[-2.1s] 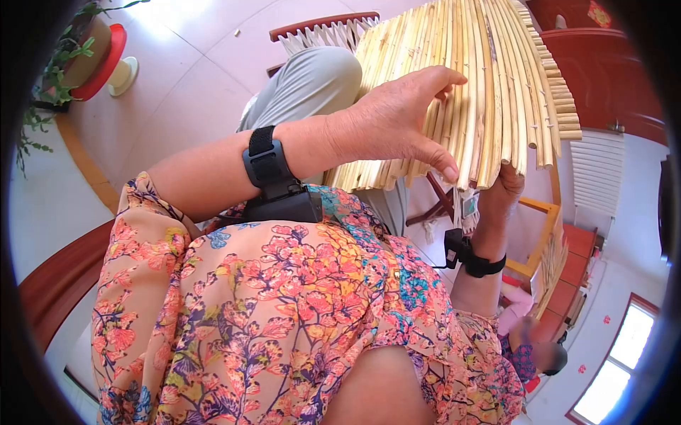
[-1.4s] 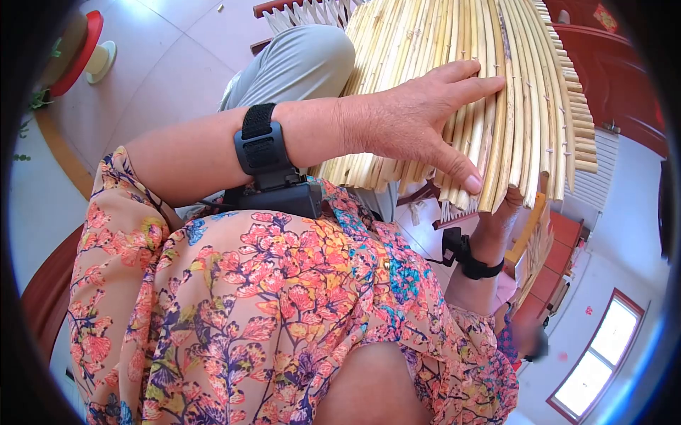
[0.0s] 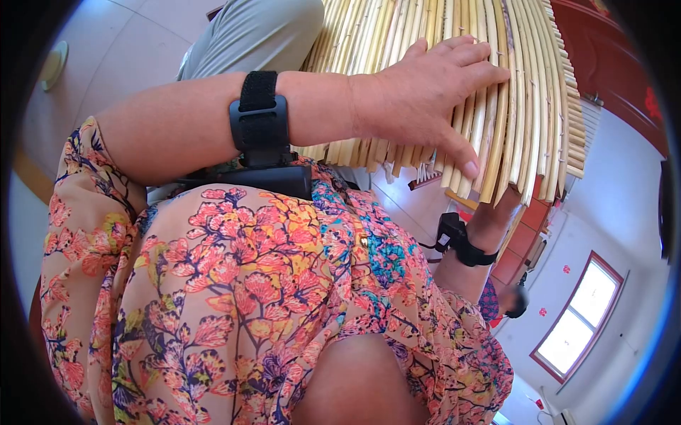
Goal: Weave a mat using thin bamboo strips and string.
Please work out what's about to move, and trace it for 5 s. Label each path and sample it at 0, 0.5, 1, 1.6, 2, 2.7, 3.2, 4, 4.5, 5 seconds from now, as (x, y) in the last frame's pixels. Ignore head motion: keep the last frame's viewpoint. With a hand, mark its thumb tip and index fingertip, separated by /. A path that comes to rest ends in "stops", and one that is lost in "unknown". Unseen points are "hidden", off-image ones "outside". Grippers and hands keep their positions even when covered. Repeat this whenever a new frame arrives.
bamboo strip mat: (447, 80) (447, 86) (456, 79) (453, 78) (455, 79) (463, 40) (453, 38) outside (459, 39) (466, 42)
left hand: (465, 170)/(503, 74) (466, 118)/(500, 78) (472, 167)/(506, 76) (461, 158)/(496, 77) (459, 163)/(498, 72) (438, 185)/(495, 50) (429, 151)/(486, 35) (304, 104)/(316, 20) (435, 110)/(481, 33) (446, 148)/(495, 39)

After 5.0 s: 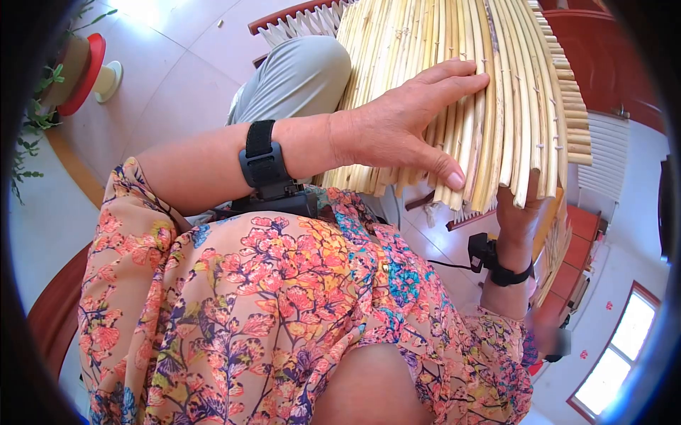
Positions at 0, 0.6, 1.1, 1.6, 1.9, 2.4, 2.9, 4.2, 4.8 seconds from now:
bamboo strip mat: (460, 85) (456, 103) (467, 107) (461, 111) (460, 110) (465, 110) (460, 109) (461, 106) (450, 70)
left hand: (455, 186)/(487, 75) (453, 203)/(488, 95) (462, 194)/(498, 96) (465, 193)/(486, 99) (465, 196)/(487, 99) (463, 194)/(492, 84) (459, 198)/(482, 85) (445, 235)/(508, 93) (434, 157)/(452, 31)
right hand: (498, 167)/(498, 148) (503, 184)/(504, 162) (498, 175)/(506, 151) (488, 172)/(500, 144) (489, 159)/(494, 140) (480, 172)/(488, 144) (467, 183)/(484, 146) (487, 155)/(486, 137) (481, 140)/(470, 143)

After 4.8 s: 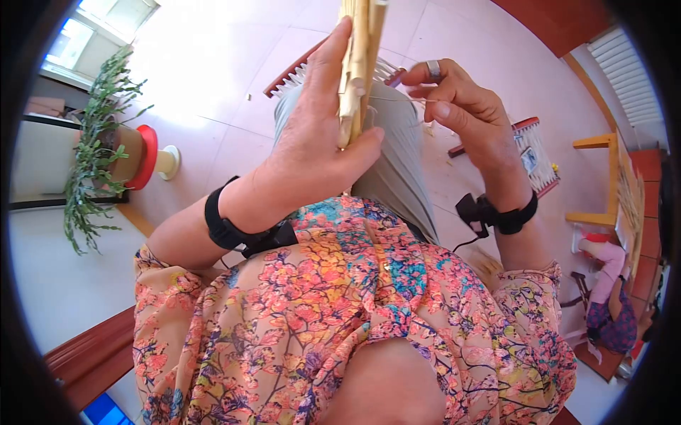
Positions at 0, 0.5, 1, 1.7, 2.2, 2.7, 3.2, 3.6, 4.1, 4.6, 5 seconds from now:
bamboo strip mat: (360, 64) (346, 77) (383, 83) (364, 67) (325, 80) (310, 88) (318, 89) (314, 89) (308, 90) stops
thin white string: (392, 100) (390, 135) (404, 126) (392, 109) (385, 98) (370, 126) (395, 128) (398, 124) (404, 128) (402, 130) (400, 137)
metal sewing needle: (416, 101) hidden hidden (441, 86) (532, 128) (560, 147) hidden hidden hidden hidden hidden
left hand: (393, 144)/(345, 32) (339, 143)/(317, 59) (367, 153)/(370, 58) (351, 140)/(401, 128) (301, 134)/(312, 130) (279, 140)/(280, 143) (287, 139)/(296, 137) (275, 135)/(288, 136) stops
right hand: (430, 105)/(431, 115) (436, 57)/(432, 95) (471, 79)/(472, 118) (457, 60)/(456, 105) (545, 68)/(532, 87) (574, 145)/(571, 137) (586, 159)/(584, 155) (581, 173)/(579, 169) (574, 184)/(575, 181) (576, 190)/(577, 188) (580, 192)/(581, 190)

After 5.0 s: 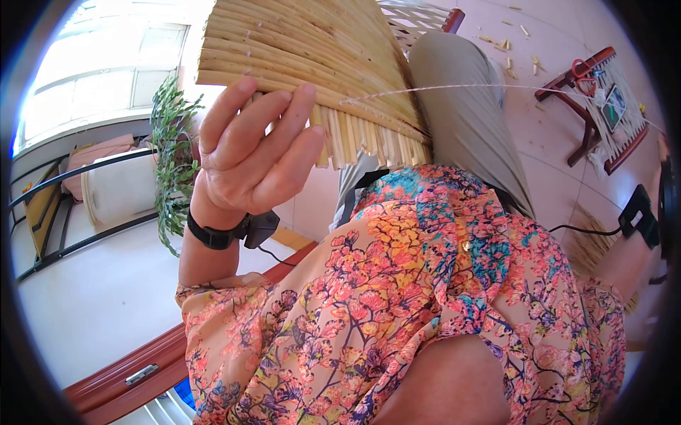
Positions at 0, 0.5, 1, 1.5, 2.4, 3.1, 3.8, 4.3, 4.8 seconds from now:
bamboo strip mat: (317, 66) (318, 70) (298, 83) (295, 89) (294, 84) (349, 63) (396, 15) (420, 12) (430, 12)
thin white string: (468, 86) (467, 84) (389, 110) (354, 124) (353, 116) (416, 104) (535, 154) hidden hidden
metal sewing needle: hidden hidden hidden (352, 110) (339, 104) (407, 80) hidden hidden hidden
left hand: (306, 127)/(311, 126) (314, 133)/(317, 135) (289, 150)/(289, 152) (298, 157)/(281, 172) (292, 150)/(291, 155) (347, 98)/(273, 74) (424, 191)/(401, 92) (437, 124)/(430, 85) (437, 133)/(437, 89)

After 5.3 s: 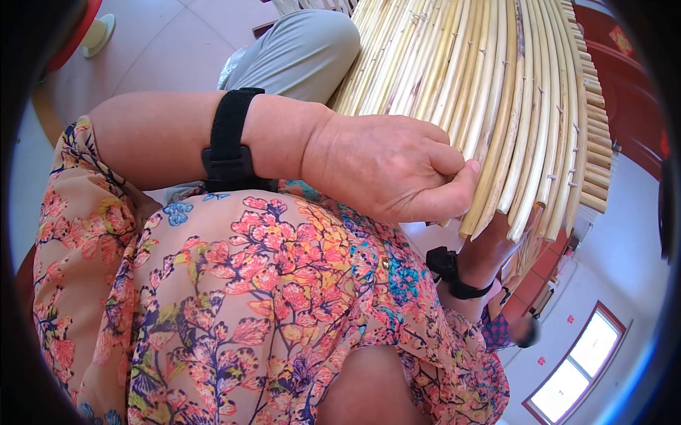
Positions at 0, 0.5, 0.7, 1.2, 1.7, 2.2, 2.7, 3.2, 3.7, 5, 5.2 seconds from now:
bamboo strip mat: (481, 101) (482, 107) (487, 106) (479, 101) (475, 106) (473, 107) (475, 106) (477, 102) (477, 105) (481, 119) (493, 109)
left hand: (435, 182)/(467, 171) (433, 184)/(465, 172) (412, 213)/(468, 159) (466, 186)/(518, 80) (459, 192)/(514, 96) (459, 192)/(513, 95) (457, 183)/(511, 83) (462, 187)/(514, 66) (461, 202)/(522, 86) (471, 198)/(527, 98) (467, 172)/(516, 72)
right hand: (476, 195)/(494, 177) (482, 185)/(498, 169) (482, 176)/(499, 157) (483, 184)/(509, 164) (483, 183)/(493, 168) (489, 179)/(506, 161) (486, 177)/(501, 156) (492, 186)/(511, 163) (488, 187)/(506, 168) (483, 191)/(502, 169) (494, 167)/(503, 145)

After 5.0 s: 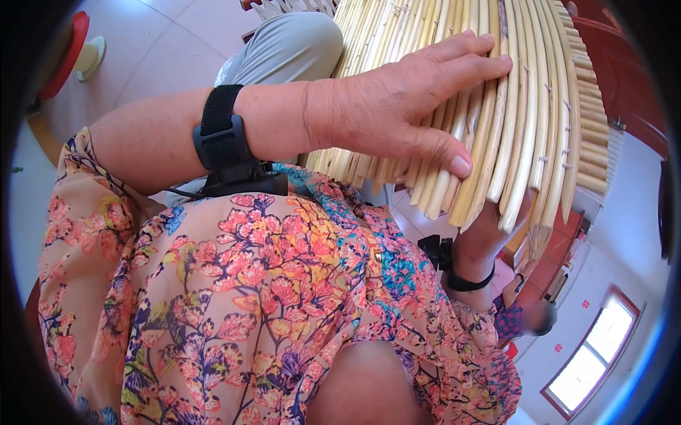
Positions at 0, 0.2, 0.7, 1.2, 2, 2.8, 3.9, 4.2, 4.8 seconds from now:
bamboo strip mat: (468, 98) (477, 85) (469, 66) (463, 53) (470, 39) (485, 64) (484, 61) (488, 56) (474, 42)
left hand: (463, 176)/(508, 70) (456, 150)/(494, 46) (465, 86)/(457, 76) (461, 87)/(449, 78) (486, 77)/(459, 86) (470, 52)/(462, 68) (463, 46)/(453, 66) (477, 56)/(458, 74) (483, 65)/(461, 78)
right hand: (480, 171)/(497, 147) (487, 144)/(493, 121) (474, 119)/(481, 102) (468, 109)/(478, 93) (483, 99)/(485, 75) (498, 101)/(492, 88) (496, 90)/(492, 83) (471, 169)/(523, 94) (464, 110)/(499, 82)

